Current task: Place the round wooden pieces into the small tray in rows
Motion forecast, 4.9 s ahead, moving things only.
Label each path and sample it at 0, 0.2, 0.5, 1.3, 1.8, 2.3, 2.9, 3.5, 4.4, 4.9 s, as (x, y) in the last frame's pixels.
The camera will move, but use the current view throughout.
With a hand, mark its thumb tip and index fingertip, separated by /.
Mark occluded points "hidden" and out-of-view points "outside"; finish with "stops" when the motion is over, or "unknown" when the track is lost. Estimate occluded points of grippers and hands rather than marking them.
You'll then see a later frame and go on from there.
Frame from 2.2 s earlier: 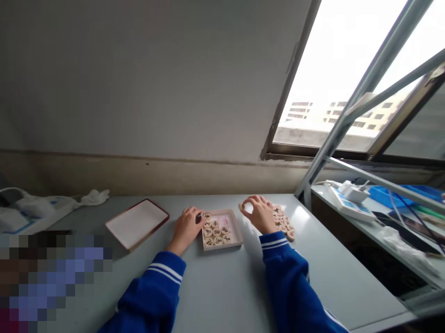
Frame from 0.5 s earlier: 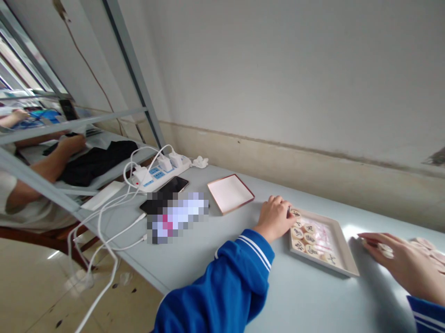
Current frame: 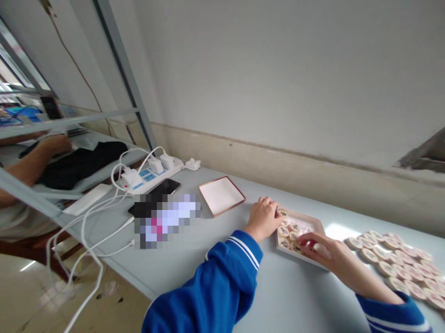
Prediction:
round wooden chess piece: (298, 245) (310, 247) (308, 248) (349, 241) hidden hidden hidden hidden hidden hidden
round wooden chess piece: hidden hidden hidden hidden (310, 226) (351, 243) (354, 252) (350, 249) hidden hidden
left hand: (279, 214)/(280, 209) (279, 214)/(281, 209) (279, 212)/(281, 209) (281, 211)/(283, 209) (287, 216)/(288, 216) stops
right hand: (300, 245)/(298, 245) (309, 246)/(309, 243) (310, 244)/(305, 244) (355, 242)/(346, 236) (315, 234)/(309, 225) (359, 245)/(355, 240) (377, 234)/(369, 220) (363, 258)/(350, 250) (393, 258)/(386, 245) (376, 243)/(369, 228)

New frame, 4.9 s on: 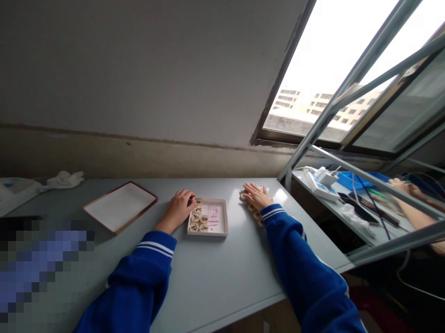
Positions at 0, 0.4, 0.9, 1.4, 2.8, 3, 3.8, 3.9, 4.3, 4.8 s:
round wooden chess piece: hidden hidden hidden hidden (224, 207) (239, 207) hidden hidden hidden hidden
round wooden chess piece: hidden hidden hidden hidden hidden hidden hidden hidden (202, 204) (237, 206)
right hand: (246, 195)/(243, 188) (250, 185)/(246, 182) (249, 191)/(244, 191) (204, 222)/(202, 216) (219, 217)/(220, 209) (240, 206)/(242, 202) (214, 217)/(208, 210) (207, 217)/(198, 209) (200, 210)/(200, 204) (240, 205)/(237, 203)

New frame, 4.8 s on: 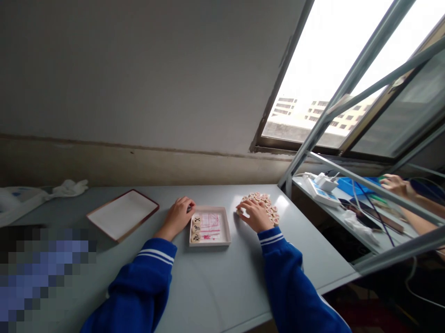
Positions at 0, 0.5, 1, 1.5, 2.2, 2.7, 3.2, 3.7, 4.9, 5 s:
small square white tray: (210, 228) (210, 228) (210, 228) (210, 228) (210, 228) (210, 228) (203, 234) (202, 228) stops
round wooden chess piece: (197, 220) (196, 223) (239, 216) hidden hidden hidden hidden hidden hidden hidden
round wooden chess piece: (196, 228) (196, 228) (196, 228) (196, 228) (219, 207) hidden hidden hidden hidden hidden
round wooden chess piece: (195, 238) (195, 238) (195, 238) (195, 238) (195, 238) (195, 238) (191, 240) (230, 208) hidden hidden
right hand: (240, 211)/(238, 209) (202, 224)/(195, 217) (242, 219)/(239, 214) (223, 227)/(216, 221) (217, 212)/(215, 206) (227, 210)/(223, 204) (192, 242)/(185, 239) (228, 208)/(227, 206) (202, 238)/(198, 216) (204, 241)/(201, 223)

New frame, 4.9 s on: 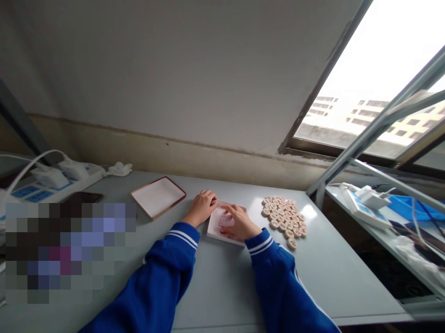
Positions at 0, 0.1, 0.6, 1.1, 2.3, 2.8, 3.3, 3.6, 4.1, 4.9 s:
folded white sheet with red print: (226, 223) (227, 225) (261, 236) (261, 261) (230, 200) (224, 211) (223, 209) (223, 209) (224, 214) (223, 217)
left hand: (216, 200)/(217, 203) (216, 201)/(217, 203) (212, 200)/(214, 201) (210, 196)/(210, 194) (223, 203)/(222, 188) (217, 202)/(220, 205) (218, 198)/(220, 199) (217, 201)/(220, 195) (222, 206)/(221, 202) (212, 205)/(218, 211)
right hand: (223, 232)/(221, 210) (225, 235)/(223, 217) (261, 231)/(260, 232) (262, 238)/(259, 234) (234, 200)/(233, 201) (228, 205)/(221, 203) (228, 205)/(224, 196) (230, 207)/(226, 196) (232, 212)/(226, 201) (228, 216)/(225, 211)

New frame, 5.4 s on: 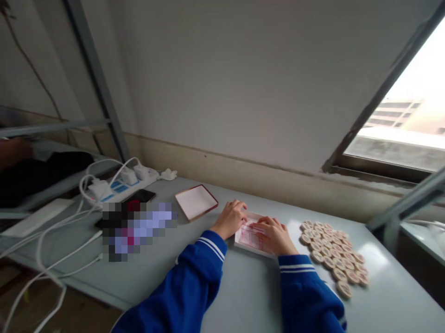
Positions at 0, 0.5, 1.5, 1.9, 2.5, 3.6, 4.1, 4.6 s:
left hand: (243, 219)/(247, 223) (245, 219)/(249, 223) (88, 251)/(97, 233) (99, 234)/(104, 220) (107, 244)/(117, 224) (90, 241)/(95, 220) unknown
right hand: (260, 233)/(250, 226) (262, 232)/(250, 225) (265, 220)/(255, 215) (264, 221)/(256, 215) (265, 222)/(255, 213) (264, 222)/(254, 213) (271, 223)/(256, 212) (267, 222)/(255, 214)

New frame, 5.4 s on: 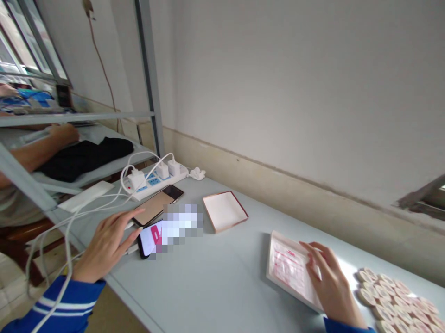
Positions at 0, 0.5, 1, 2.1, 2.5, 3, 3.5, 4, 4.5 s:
small square white tray: (296, 271) (296, 271) (296, 271) (307, 301) (311, 301) stops
round wooden chess piece: hidden hidden hidden hidden (379, 288) (337, 272) (299, 266) stops
left hand: (137, 229)/(143, 211) (135, 218)/(144, 205) unknown
right hand: (311, 258)/(301, 243) (307, 258)/(297, 243) (360, 282)/(356, 273) (291, 261)/(289, 248) (373, 287)/(379, 287) (335, 276)/(338, 273) (303, 273)/(299, 257) (359, 275)/(352, 269) (361, 282)/(355, 277)

